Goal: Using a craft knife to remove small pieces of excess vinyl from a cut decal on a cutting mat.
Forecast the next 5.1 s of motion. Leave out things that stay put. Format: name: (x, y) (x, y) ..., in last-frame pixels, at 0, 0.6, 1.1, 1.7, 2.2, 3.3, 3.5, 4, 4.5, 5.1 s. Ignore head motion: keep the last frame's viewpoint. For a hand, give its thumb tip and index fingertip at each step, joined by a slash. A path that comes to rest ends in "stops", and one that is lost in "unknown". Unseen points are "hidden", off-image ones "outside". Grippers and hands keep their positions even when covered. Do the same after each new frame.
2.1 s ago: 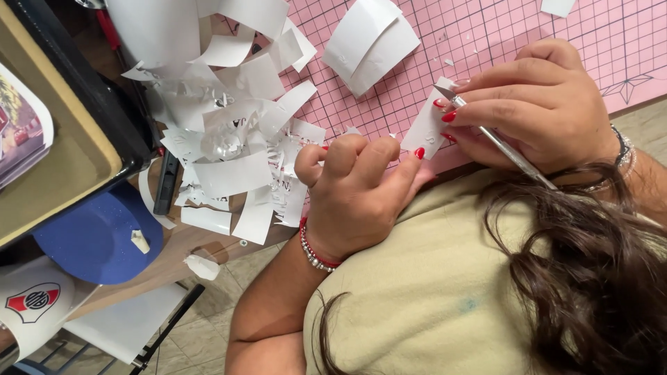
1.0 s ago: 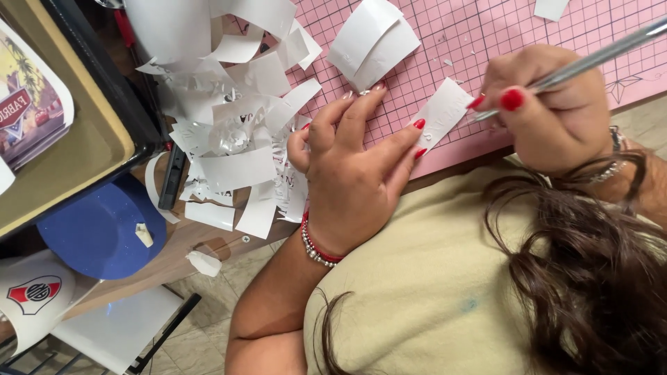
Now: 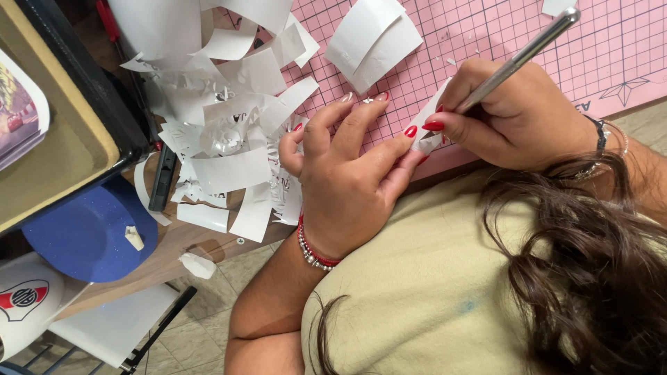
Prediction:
silver craft knife: (502, 75) (503, 72) (501, 75) (507, 84) (507, 87) (561, 68) (625, 51) (576, 162) (644, 91) (606, 104)
left hand: (421, 147)/(407, 147) (422, 147)/(407, 146) (421, 148)/(406, 146) (424, 148)/(407, 147) (422, 147)/(405, 146) (420, 153)/(408, 145) (414, 157)/(415, 146) (451, 196)/(432, 178) (254, 167)/(280, 124) (336, 126)/(350, 112)
right hand: (433, 122)/(446, 115) (436, 122)/(445, 112) (438, 125)/(445, 119) (441, 128)/(450, 124) (440, 127)/(448, 123) (508, 92)/(509, 102) (597, 48)/(593, 46) (471, 193)/(481, 168) (588, 88)/(590, 74) (522, 89)/(538, 66)

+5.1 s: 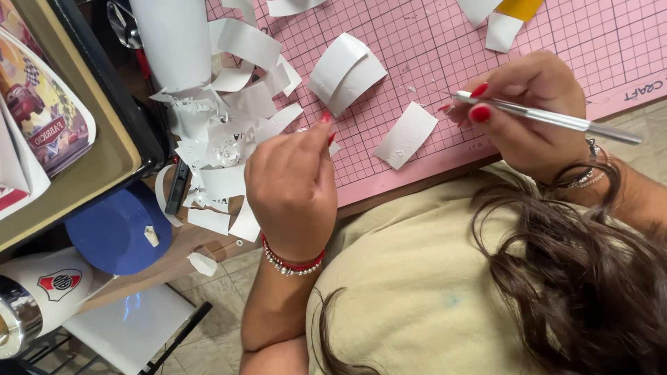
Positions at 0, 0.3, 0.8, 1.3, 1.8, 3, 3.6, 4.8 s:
silver craft knife: (542, 116) (558, 124) (508, 186) (450, 228) (511, 192) (530, 143) (521, 166) (515, 163)
white vinyl decal piece: (405, 135) (405, 135) (405, 135) (405, 135) (405, 135) (426, 135) (428, 129) (427, 130)
left hand: (318, 137)/(326, 125) (405, 159)/(385, 133) (385, 168)/(394, 165) (288, 197)/(291, 189) (262, 165)/(259, 167) (423, 153)/(422, 126) (429, 151)/(424, 146) (425, 150)/(420, 152)
right hand: (474, 105)/(485, 86) (498, 110)/(487, 106) (446, 192)/(451, 182) (397, 232)/(403, 221) (452, 184)/(464, 170) (458, 131)/(471, 123) (455, 156)/(488, 152) (450, 150)/(487, 155)

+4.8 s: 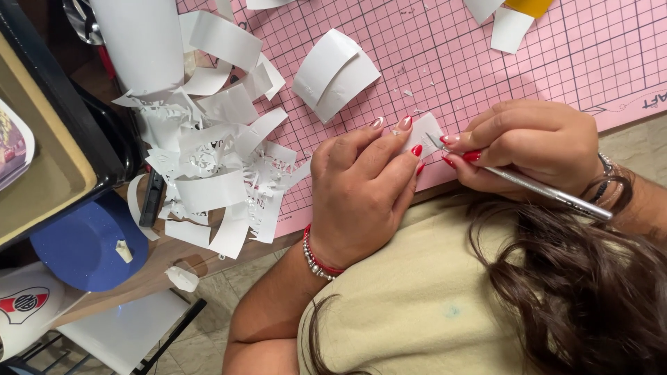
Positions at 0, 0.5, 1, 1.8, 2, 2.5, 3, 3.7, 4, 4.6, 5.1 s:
silver craft knife: (518, 179) (517, 182) (515, 185) (511, 172) (516, 162) (492, 176) (551, 178) (548, 183) (540, 178) (534, 171) (517, 159)
right hand: (445, 162)/(487, 169) (441, 169)/(483, 173) (441, 168)/(483, 174) (445, 150)/(479, 157) (448, 135)/(487, 147) (451, 163)/(478, 166) (467, 152)/(508, 156) (465, 160)/(508, 165) (459, 151)/(501, 165) (456, 146)/(505, 160) (450, 142)/(495, 148)

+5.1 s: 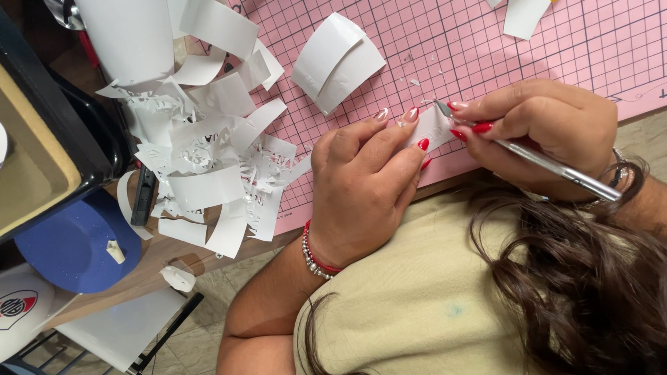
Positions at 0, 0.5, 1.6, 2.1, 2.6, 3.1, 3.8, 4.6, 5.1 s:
silver craft knife: (526, 152) (518, 160) (588, 155) (616, 134) (605, 145) (602, 127) (582, 127) (553, 153) (535, 169)
white vinyl decal piece: (429, 128) (430, 137) (481, 188) outside hidden hidden hidden hidden hidden
white vinyl decal piece: (325, 52) (325, 52) (325, 52) (325, 52) (339, 43) (455, 138) (459, 128) (449, 127) (452, 122)
left hand: (424, 159)/(421, 157) (420, 159)/(408, 137) (430, 159)/(443, 163) outside (320, 72)/(319, 17) (429, 152)/(436, 126) (443, 158)/(453, 134) (428, 169)/(452, 138) (434, 167)/(454, 135)
right hand: (455, 135)/(503, 142) (460, 136)/(487, 152) (500, 129)/(547, 141) (529, 113)/(572, 123) (516, 121)/(566, 132) (509, 109)/(552, 115) (495, 112)/(538, 121) (482, 138)/(530, 150) (485, 152)/(508, 151)

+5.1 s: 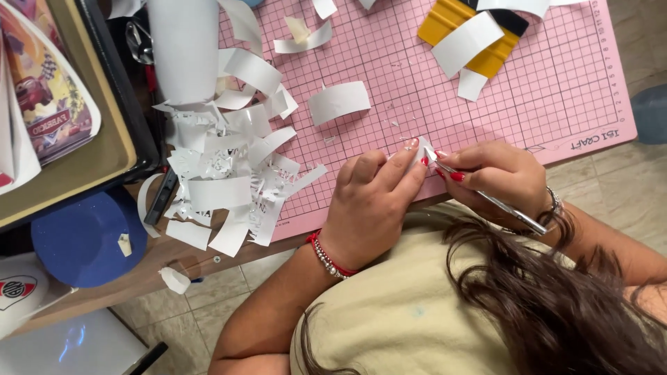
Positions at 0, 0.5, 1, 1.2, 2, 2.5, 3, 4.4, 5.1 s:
silver craft knife: (488, 196) (480, 200) (493, 185) (522, 168) (475, 84) (481, 85) (467, 83) (490, 68) (488, 71)
white vinyl decal piece: (422, 152) (420, 153) (426, 152) (418, 160) (403, 94) (400, 97) (402, 98) (420, 123) (387, 110)
left hand: (408, 187)/(424, 164) (405, 187)/(422, 165) (419, 184)/(426, 165) (414, 183)/(424, 165) (399, 95)/(399, 83) (396, 101)/(399, 90) (391, 103)/(400, 88) (404, 107)/(381, 87) (366, 85)/(339, 67)
right hand: (450, 182)/(466, 182) (438, 177)/(461, 185) (448, 161)/(468, 170) (461, 156)/(484, 148) (418, 81)/(455, 60) (412, 96)/(444, 87) (407, 95)/(453, 86) (418, 88)/(475, 66) (419, 98)/(474, 75)

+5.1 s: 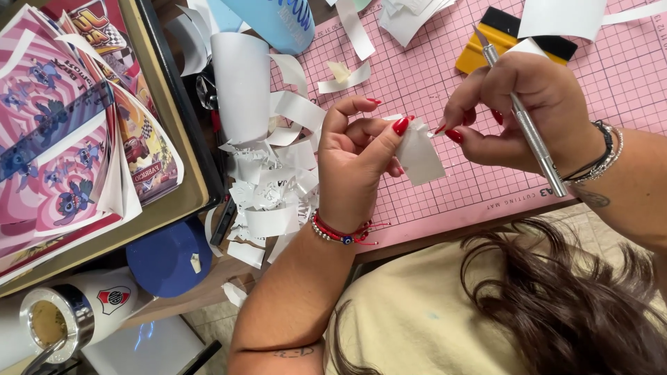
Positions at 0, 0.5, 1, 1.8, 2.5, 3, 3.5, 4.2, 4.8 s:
silver craft knife: (520, 111) (519, 111) (536, 103) (550, 91) (556, 86) (533, 90) (447, 155) (315, 153) (366, 98)
white vinyl decal piece: (418, 153) (425, 142) (409, 126) (398, 121) (395, 119) (376, 107) (288, 112) (263, 126) (262, 118)
thin strip of excess vinyl: hidden hidden (442, 125) (442, 118) (436, 118) (448, 112) hidden hidden hidden
left hand: (399, 127)/(372, 111) (398, 129)/(367, 128) (384, 122)/(356, 134) (369, 122)/(345, 139) (365, 121)/(343, 138) (340, 115)/(329, 125) (257, 137)/(247, 149) (228, 144)/(219, 162) (232, 139)/(206, 140)
right hand: (451, 136)/(505, 116) (451, 133)/(504, 111) (471, 125)/(514, 99) (471, 111)/(527, 82) (475, 109)/(529, 76) (459, 108)/(485, 91) (407, 169)/(409, 155) (303, 129)/(299, 126) (338, 115)/(355, 96)

